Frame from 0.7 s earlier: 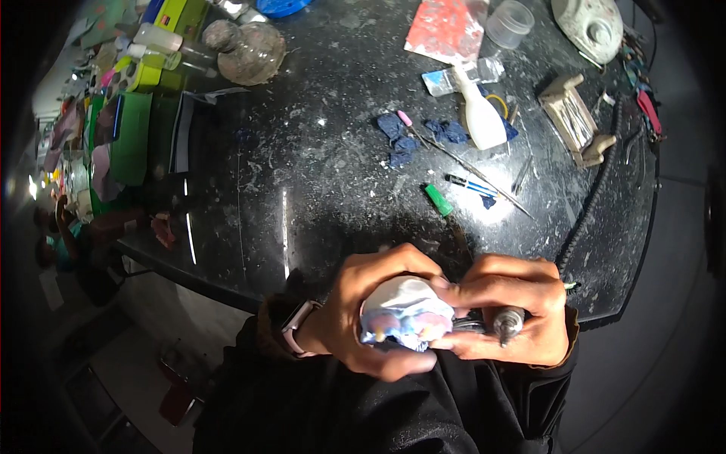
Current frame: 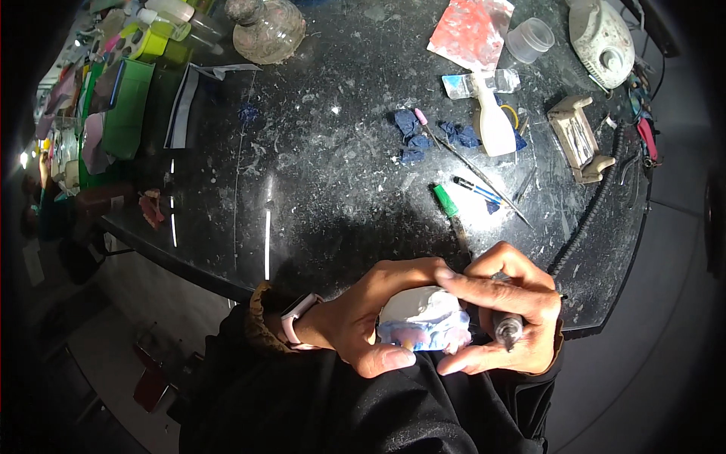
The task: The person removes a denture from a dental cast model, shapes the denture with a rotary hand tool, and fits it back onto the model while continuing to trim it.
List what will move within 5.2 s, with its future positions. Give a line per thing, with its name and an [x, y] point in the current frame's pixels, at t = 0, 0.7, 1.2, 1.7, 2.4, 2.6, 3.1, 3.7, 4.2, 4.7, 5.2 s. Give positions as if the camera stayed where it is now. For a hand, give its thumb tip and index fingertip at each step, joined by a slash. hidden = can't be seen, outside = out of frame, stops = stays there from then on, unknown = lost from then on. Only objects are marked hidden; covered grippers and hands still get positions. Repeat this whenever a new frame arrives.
white and blue dental cast with pink denture: [423, 320] [422, 327] [415, 329] [404, 302] [399, 302] [399, 302] [394, 307] [405, 316] [409, 324] [400, 298] [397, 298]
corded rotary hand tool: [506, 321] [504, 321] [500, 325] [485, 318] [484, 324] [492, 338] [481, 325] [489, 325] [495, 332] [488, 320] [487, 329]
left hand: [395, 364]/[453, 295] [399, 368]/[452, 299] [402, 377]/[448, 302] [429, 321]/[428, 266] [412, 327]/[422, 273] [414, 329]/[421, 273] [417, 334]/[423, 284] [402, 349]/[400, 275] [407, 358]/[405, 288] [414, 317]/[395, 253] [398, 323]/[397, 252]
right hand: [437, 363]/[445, 276] [436, 382]/[439, 290] [425, 380]/[428, 293] [431, 333]/[433, 261] [428, 327]/[439, 280] [434, 327]/[451, 303] [426, 320]/[442, 311] [426, 355]/[433, 281] [422, 367]/[431, 291] [426, 336]/[432, 272] [431, 327]/[433, 276]

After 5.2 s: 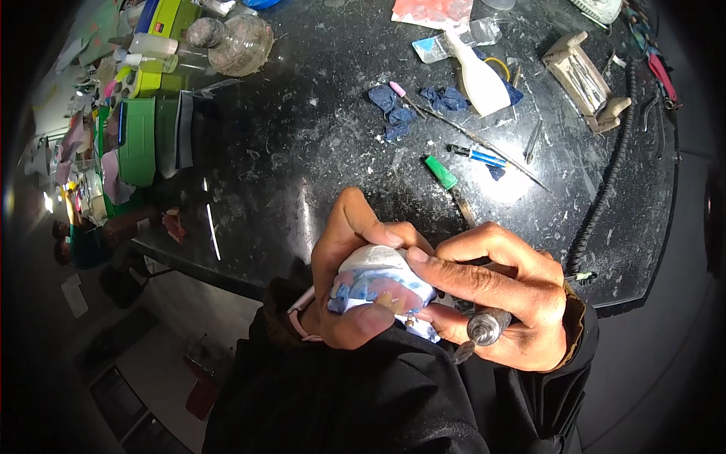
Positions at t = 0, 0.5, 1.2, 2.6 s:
white and blue dental cast with pink denture: [381, 286] [382, 299] [391, 295] [449, 306]
corded rotary hand tool: [491, 319] [495, 330] [495, 331] [561, 329]
left hand: [381, 314]/[379, 236] [384, 337]/[379, 249] [392, 357]/[386, 244] [424, 292]/[463, 260]
right hand: [430, 317]/[417, 259] [427, 328]/[416, 278] [427, 331]/[419, 279] [493, 316]/[469, 301]

